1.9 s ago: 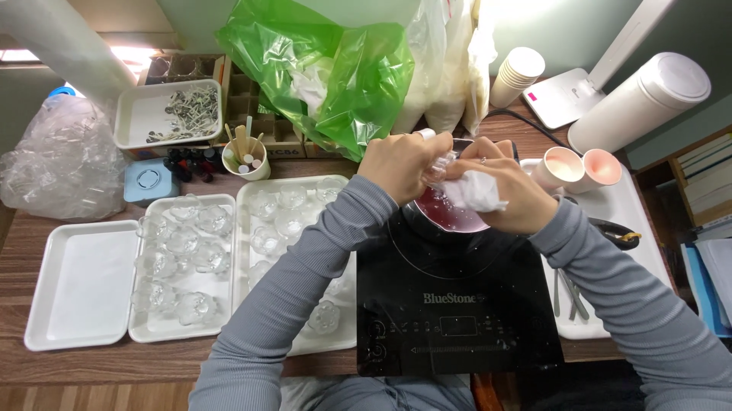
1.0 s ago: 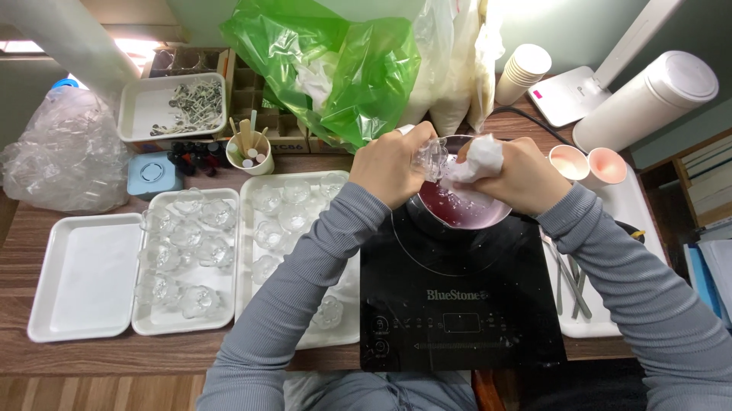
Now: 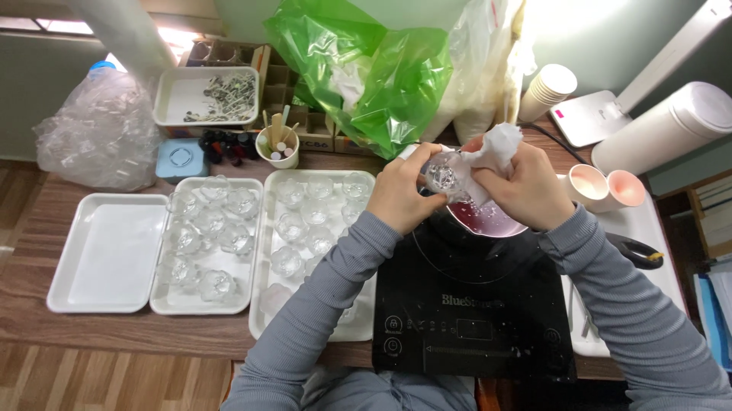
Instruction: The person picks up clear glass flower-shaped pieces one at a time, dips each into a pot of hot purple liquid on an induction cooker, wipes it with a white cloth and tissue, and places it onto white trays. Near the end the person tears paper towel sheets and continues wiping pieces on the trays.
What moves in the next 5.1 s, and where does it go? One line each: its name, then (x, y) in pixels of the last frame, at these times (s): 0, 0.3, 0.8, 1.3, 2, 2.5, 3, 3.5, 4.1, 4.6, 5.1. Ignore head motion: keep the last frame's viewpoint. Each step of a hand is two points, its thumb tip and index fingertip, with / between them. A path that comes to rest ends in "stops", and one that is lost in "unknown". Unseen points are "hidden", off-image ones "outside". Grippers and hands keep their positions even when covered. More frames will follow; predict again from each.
white tissue: (493, 150) (384, 165) (199, 243) (182, 249) (218, 172) (258, 161) (406, 176) (483, 207) (514, 206) (528, 207) (525, 164)
clear glass flower piece: (443, 174) (341, 199) (206, 271) (210, 254) stops
clear glass flower piece: (180, 273) (180, 273) (175, 284) (171, 294) (174, 285) (185, 275) (325, 221) (447, 193) (490, 181) (475, 168) (481, 169)
left hand: (450, 197)/(443, 151) (355, 217)/(327, 170) (218, 288)/(182, 265) (170, 306)/(156, 292) (184, 305)/(171, 297) (196, 283)/(147, 270) (334, 243)/(313, 198) (462, 202)/(464, 174) (495, 179)/(492, 164) (464, 148)/(479, 144) (483, 162)/(484, 146)
right hand: (479, 170)/(469, 151) (368, 189)/(356, 170) (210, 260)/(205, 244) (199, 254)/(194, 245) (215, 195)/(212, 184) (255, 174)/(247, 166) (372, 183)/(376, 172) (469, 208)/(459, 194) (499, 207)/(494, 188) (518, 225)/(500, 204) (498, 173)/(501, 166)

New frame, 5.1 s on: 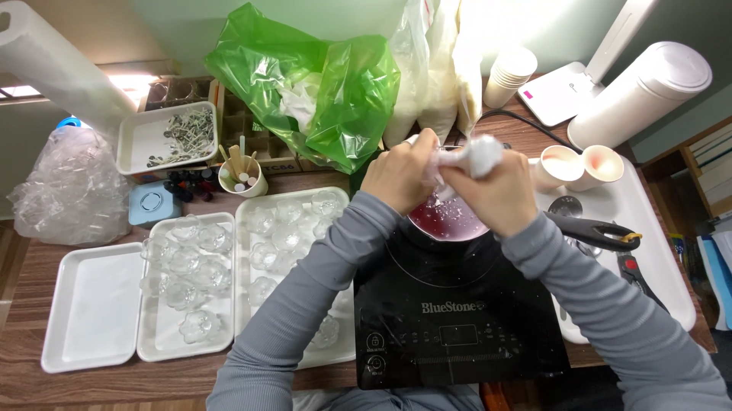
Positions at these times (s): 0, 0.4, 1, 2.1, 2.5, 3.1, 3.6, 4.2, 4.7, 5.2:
white tissue: (471, 158) (468, 157) (472, 164) (444, 208) (447, 211) (471, 198) (447, 210) (494, 154) (470, 148) (483, 160)
clear glass flower piece: (435, 167) (436, 173) (435, 173) (420, 181) (430, 180) (427, 172) (429, 176) (431, 167) (432, 164) (434, 161)
left hand: (434, 161)/(430, 144) (423, 169)/(423, 150) (427, 163)/(427, 151) (420, 194)/(418, 174) (434, 183)/(420, 172) (406, 171)/(411, 156) (426, 185)/(415, 167) (409, 170)/(413, 142) (410, 158)/(411, 152) (413, 166)/(415, 152)
right hand: (446, 171)/(449, 163) (442, 175)/(441, 162) (454, 180)/(440, 168) (440, 191)/(427, 188) (441, 206)/(433, 199) (448, 192)/(446, 173) (442, 195)/(430, 181) (462, 165)/(454, 156) (444, 164)/(439, 159) (438, 170)/(445, 160)

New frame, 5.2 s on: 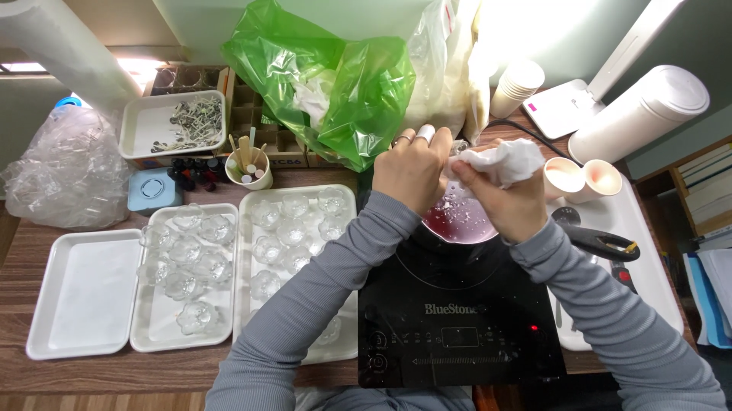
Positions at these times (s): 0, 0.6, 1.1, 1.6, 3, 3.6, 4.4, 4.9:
white tissue: (503, 161) (508, 183) (462, 212) (479, 187) (376, 179) (194, 238) (212, 215) (245, 245)
clear glass flower piece: (453, 160) (443, 167) (442, 178) (451, 178) (350, 207) (143, 339) (161, 327) (161, 319)
clear glass flower piece: (216, 228) (216, 228) (216, 228) (216, 228) (216, 228) (216, 228) (219, 238) (236, 267)
left hand: (431, 163)/(435, 150) (455, 190)/(442, 145) (438, 190)/(446, 167) (454, 169)/(449, 163) (355, 235)/(330, 189) (155, 347)/(103, 340) (164, 353)/(117, 328) (263, 286)/(223, 247)
right hand: (458, 169)/(465, 159) (487, 173)/(475, 162) (453, 201)/(443, 187) (464, 199)/(455, 187) (356, 199)/(369, 194) (190, 256)/(187, 239) (225, 231)/(233, 220) (241, 264)/(245, 255)

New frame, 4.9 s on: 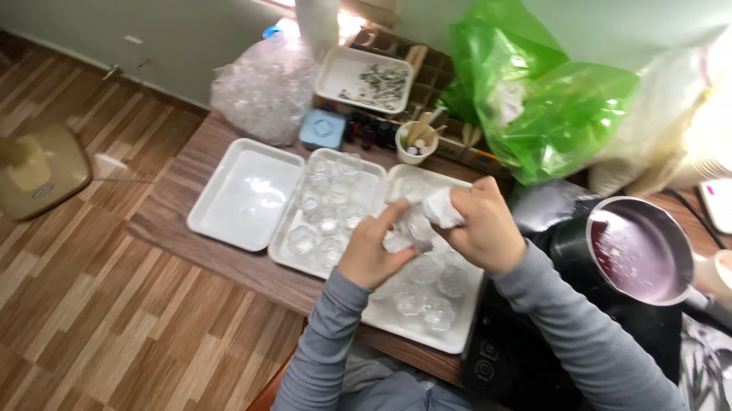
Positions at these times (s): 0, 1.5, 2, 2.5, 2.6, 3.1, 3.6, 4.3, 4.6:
white tissue: (441, 208) outside outside outside outside (721, 252) outside (720, 253) (724, 251)
clear glass flower piece: (413, 224) (664, 236) (668, 230) (671, 225) (670, 223) (652, 211) (649, 211) (636, 210) (637, 209)
left hand: (426, 250)/(407, 201) (669, 249)/(658, 226) (663, 248)/(663, 229) (662, 244)/(668, 222) (658, 240)/(662, 220) (639, 228)/(641, 197) (645, 225)/(645, 196) (639, 232)/(643, 190) (633, 239)/(643, 183)
right hand: (430, 223)/(437, 217) (695, 252)/(698, 237) (689, 259)/(703, 246) (683, 248)/(707, 236) (689, 248)/(710, 235) (688, 247)/(714, 241) (688, 243)/(714, 225) (670, 247)/(689, 228) (675, 243)/(689, 228)

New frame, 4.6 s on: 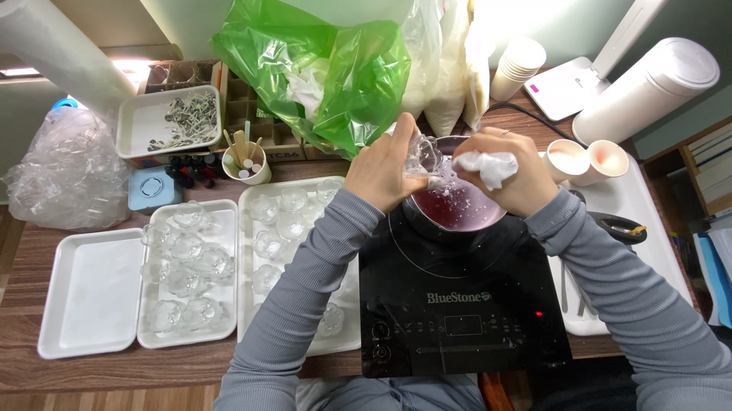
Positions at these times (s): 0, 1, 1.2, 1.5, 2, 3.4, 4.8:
white tissue: (487, 167) (477, 164) (476, 163) (470, 191) (478, 192) (487, 180) (484, 179)
clear glass flower piece: (422, 155) (434, 161) (434, 154) (436, 163) (446, 163) (447, 161) (423, 155)
left hand: (434, 182)/(411, 132) (437, 180)/(426, 146) (434, 164)/(428, 140) (428, 160)/(432, 144) (442, 143)/(441, 142) (439, 156)/(442, 143) (411, 167)/(418, 136)
right hand: (454, 176)/(457, 158) (447, 154)/(450, 139) (459, 168)/(445, 147) (461, 190)/(439, 161) (470, 202)/(446, 181) (453, 189)/(451, 164) (462, 178)/(445, 154)

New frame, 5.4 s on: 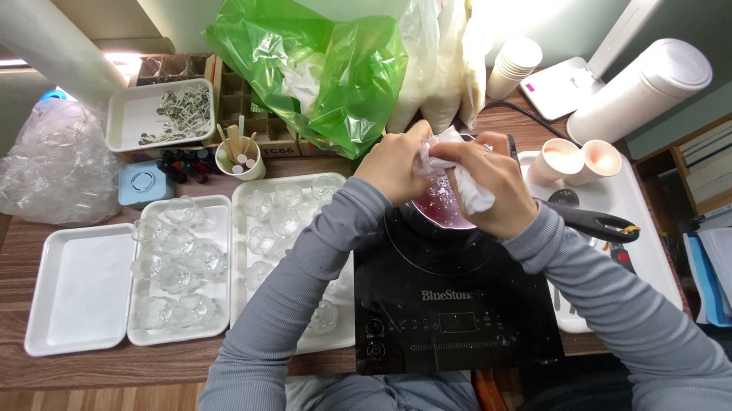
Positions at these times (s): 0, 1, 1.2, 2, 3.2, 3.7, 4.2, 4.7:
white tissue: (462, 174) (474, 168) (474, 170) (444, 155) (458, 152) (456, 160) (451, 178) (476, 124)
clear glass flower piece: (428, 159) (438, 159) (440, 161) (453, 173) (449, 158) (443, 177) (458, 198) (458, 174)
left hand: (427, 178)/(424, 144) (434, 164)/(423, 135) (427, 157)/(423, 136) (453, 168)/(430, 150) (433, 163)/(431, 146) (448, 198)/(448, 171) (452, 231)/(468, 205) (458, 204)/(457, 174)
right hand: (446, 174)/(435, 153) (490, 144)/(443, 135) (474, 157)/(444, 139) (459, 154)/(460, 120) (444, 173)/(453, 168) (460, 188)/(446, 166) (456, 179)/(452, 156) (468, 142)/(473, 120)

